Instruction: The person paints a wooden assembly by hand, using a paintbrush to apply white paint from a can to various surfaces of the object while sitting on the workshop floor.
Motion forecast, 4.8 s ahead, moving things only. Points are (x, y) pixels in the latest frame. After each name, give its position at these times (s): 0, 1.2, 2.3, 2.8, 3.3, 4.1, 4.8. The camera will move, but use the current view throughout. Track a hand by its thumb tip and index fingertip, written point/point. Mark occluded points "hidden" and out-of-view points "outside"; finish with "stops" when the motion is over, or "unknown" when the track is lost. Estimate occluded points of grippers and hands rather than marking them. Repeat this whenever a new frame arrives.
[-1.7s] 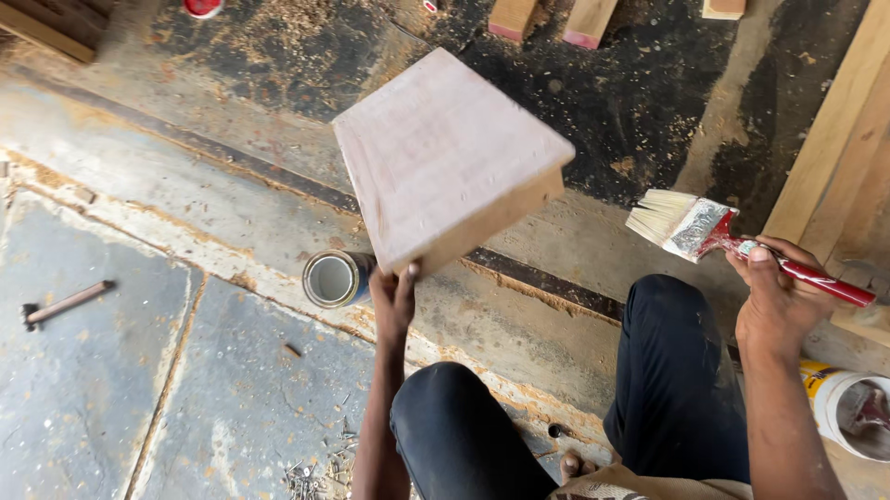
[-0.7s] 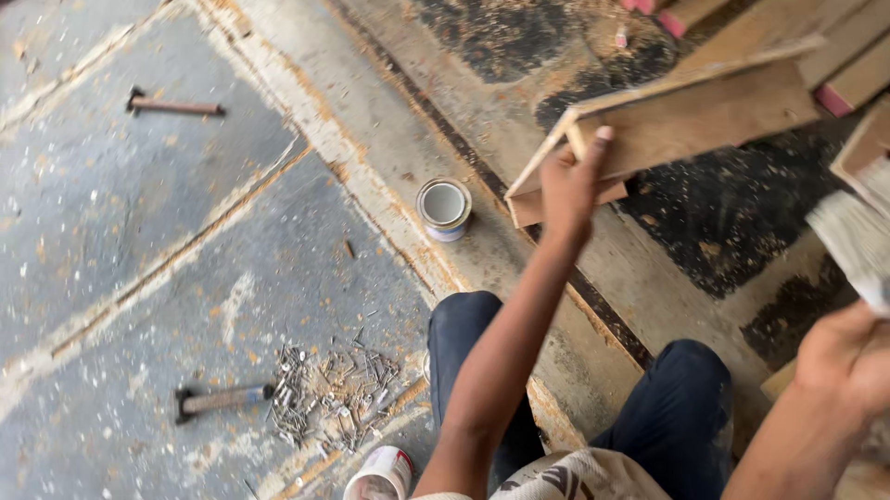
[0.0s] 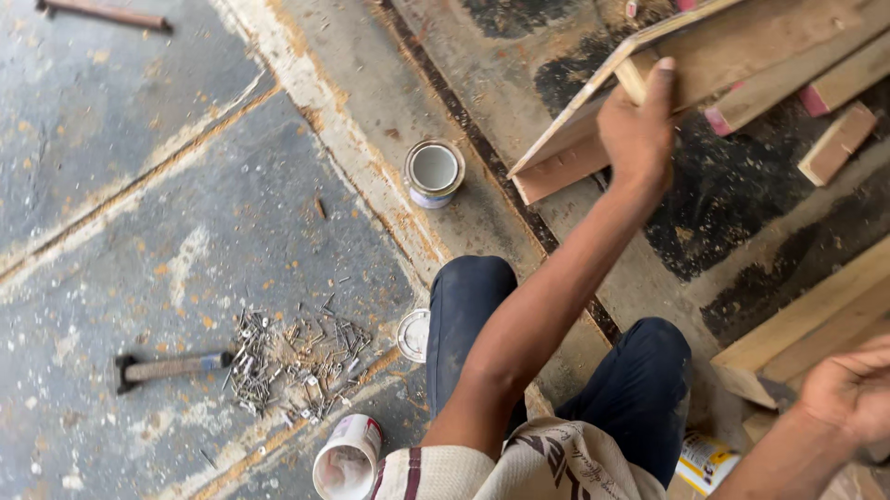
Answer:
plywood assembly with two end boards: (681, 76) (658, 100) (683, 53) (645, 75) (670, 60) (683, 57) (730, 59)
red-handled paintbrush with white bristles: hidden (880, 45) (416, 99) (305, 136) (352, 103) outside (586, 215)
left hand: (664, 58)/(671, 86) (652, 142)/(648, 138) (711, 118)/(700, 123) (698, 119)/(687, 118) (696, 119)/(686, 121) (636, 95)/(633, 90) (728, 99)/(730, 104)
right hand: outside outside (475, 88)/(481, 77) (367, 120)/(376, 117) (410, 88)/(412, 85) outside (575, 246)/(578, 222)

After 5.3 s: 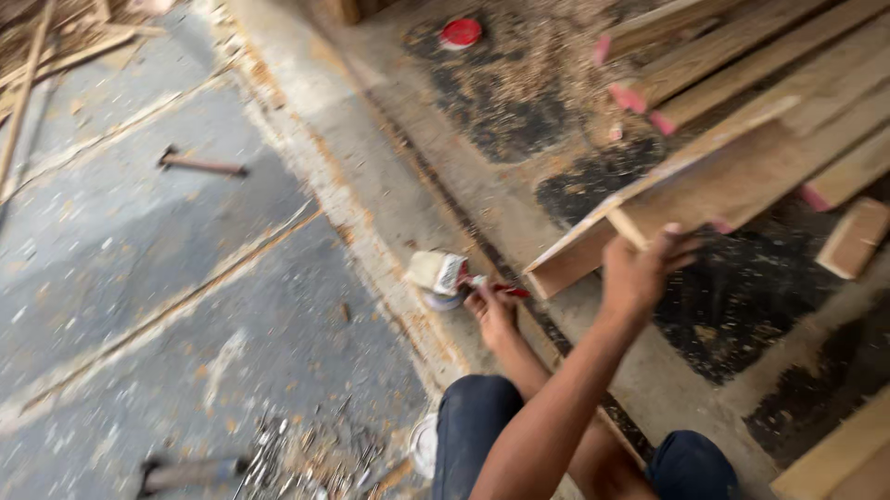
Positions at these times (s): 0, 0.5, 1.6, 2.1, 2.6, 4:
plywood assembly with two end boards: (667, 201) (596, 162) (639, 147) (632, 142) (630, 149) (702, 238)
short reddish wood block: (854, 237) (854, 237) (788, 299) (742, 310) (685, 314) hidden
left hand: (672, 225)/(677, 227) (550, 188)/(545, 203) (582, 172)/(594, 175) (579, 182)/(585, 191) (528, 60)/(544, 48) (837, 175)/(801, 163)
right hand: (475, 313)/(472, 310) (752, 258)/(751, 259) (756, 343)/(807, 327) (711, 354)/(758, 335) (678, 361)/(721, 334) (778, 307)/(813, 297)

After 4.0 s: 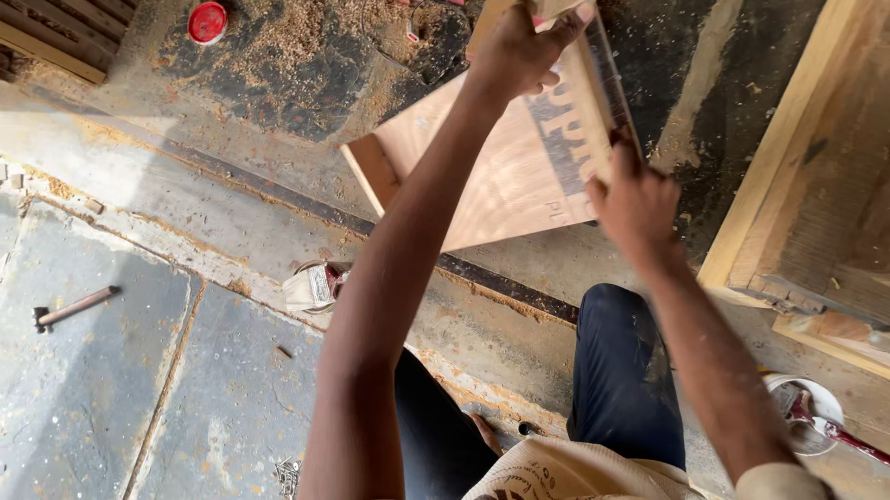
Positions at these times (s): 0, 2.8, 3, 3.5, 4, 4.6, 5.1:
plywood assembly with two end boards: (494, 146) (497, 179) (488, 177) (490, 172) (498, 175) (445, 178) (445, 178)
red-handled paintbrush with white bristles: (323, 285) (323, 285) (323, 285) (323, 285) (323, 285) (323, 285) (268, 281)
open blue paint can: (327, 287) (327, 287) (327, 287) (327, 287) (327, 287) (327, 287) (295, 296)
short pale wood block: hidden outside (696, 23) (606, 94) hidden hidden hidden
left hand: (567, 22)/(539, 14) (420, 195)/(413, 217) (414, 211)/(407, 235) (415, 211)/(410, 237) (423, 213)/(410, 224) (402, 277)/(383, 266) (325, 298)/(261, 309)
right hand: (594, 171)/(616, 147) (756, 13)/outside (702, 73)/(720, 63) (644, 132)/(632, 126) (640, 173)/(630, 163) (444, 233)/(448, 216) (308, 236)/(308, 246)

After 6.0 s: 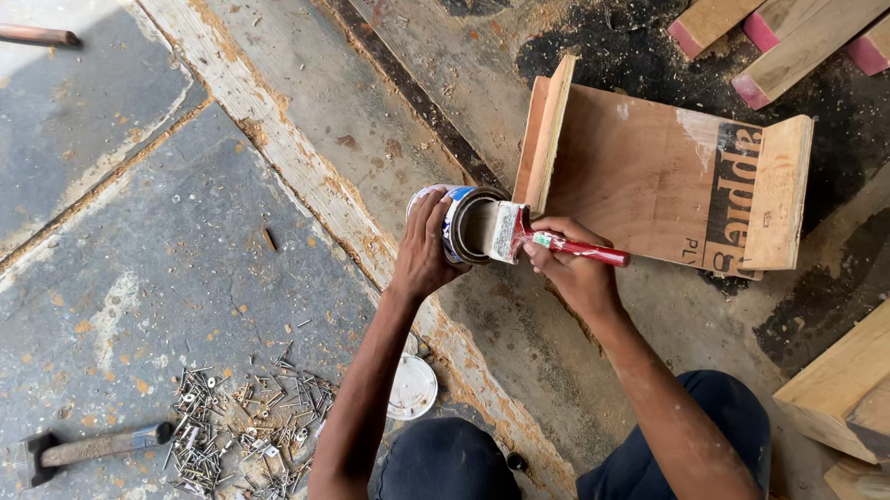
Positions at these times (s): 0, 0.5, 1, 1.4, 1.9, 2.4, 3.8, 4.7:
red-handled paintbrush with white bristles: (535, 237) (525, 231) (642, 283) (756, 252) (673, 185) (652, 216) (681, 111) (633, 242)
open blue paint can: (459, 224) (467, 224) (535, 252) (574, 259) (504, 297) (490, 310) (492, 295) (499, 308)
left hand: (477, 257)/(445, 198) (476, 256)/(447, 198) (551, 291)/(501, 221) (596, 306)/(539, 229) (538, 338)/(472, 279) (517, 341)/(464, 301) (515, 330)/(458, 287) (527, 337)/(462, 296)
right hand: (534, 243)/(535, 226) (513, 234)/(514, 220) (680, 289)/(658, 279) (789, 265)/(773, 257) (669, 187)/(661, 182) (628, 225)/(623, 217) (654, 122)/(652, 114) (616, 239)/(612, 228)

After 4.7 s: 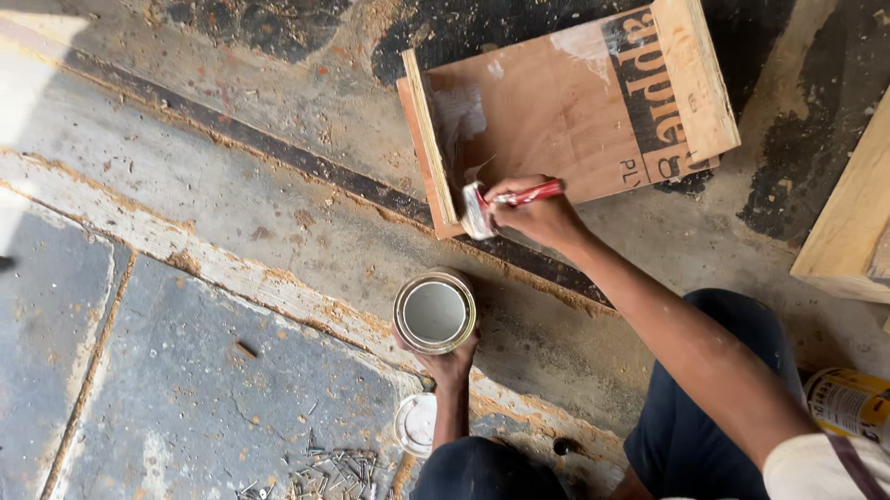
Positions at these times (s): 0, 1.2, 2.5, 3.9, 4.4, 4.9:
red-handled paintbrush with white bristles: (501, 203) (528, 142) (459, 282) (565, 139) (580, 133) (631, 108)
open blue paint can: (435, 311) (428, 319) (415, 282) (404, 259) (440, 159) (495, 51)
left hand: (474, 323)/(396, 318) (405, 342)/(399, 315) (457, 305)/(386, 278) (438, 286)/(353, 267) (459, 201)/(388, 136) (509, 113)/(441, 25)
right hand: (498, 201)/(491, 193) (538, 135)/(533, 135) (441, 297)/(444, 280) (563, 144)/(561, 135) (581, 133)/(583, 131) (616, 127)/(618, 111)

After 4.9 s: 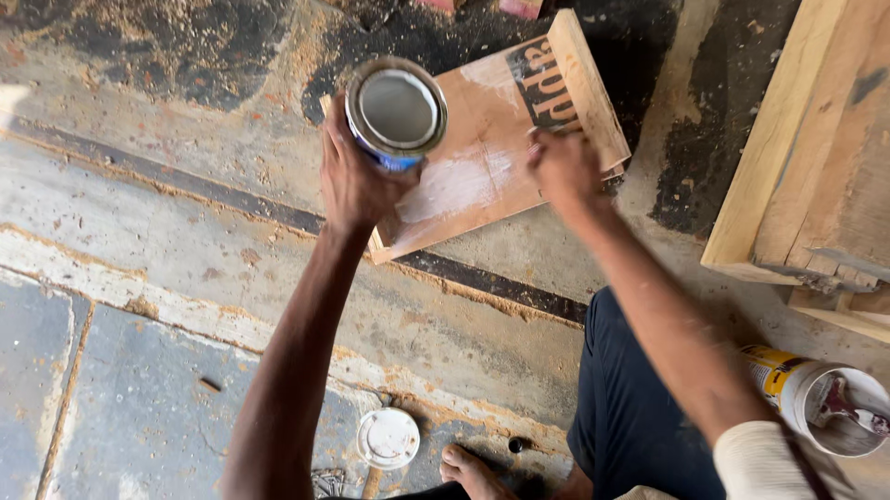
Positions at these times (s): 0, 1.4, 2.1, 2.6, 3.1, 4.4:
red-handled paintbrush with white bristles: (545, 139) (532, 137) (519, 112) (396, 172) (537, 134) (587, 108)
open blue paint can: (394, 115) (404, 142) (342, 98) (305, 109) (318, 108) (400, 125)
left hand: (422, 163)/(338, 103) (437, 187)/(354, 126) (385, 127)/(269, 87) (357, 120)/(229, 94) (357, 117)/(250, 90) (422, 159)/(348, 101)
right hand: (535, 157)/(534, 143) (549, 126)/(550, 134) (513, 106)/(526, 109) (392, 174)/(399, 180) (541, 143)/(535, 135) (606, 106)/(600, 106)

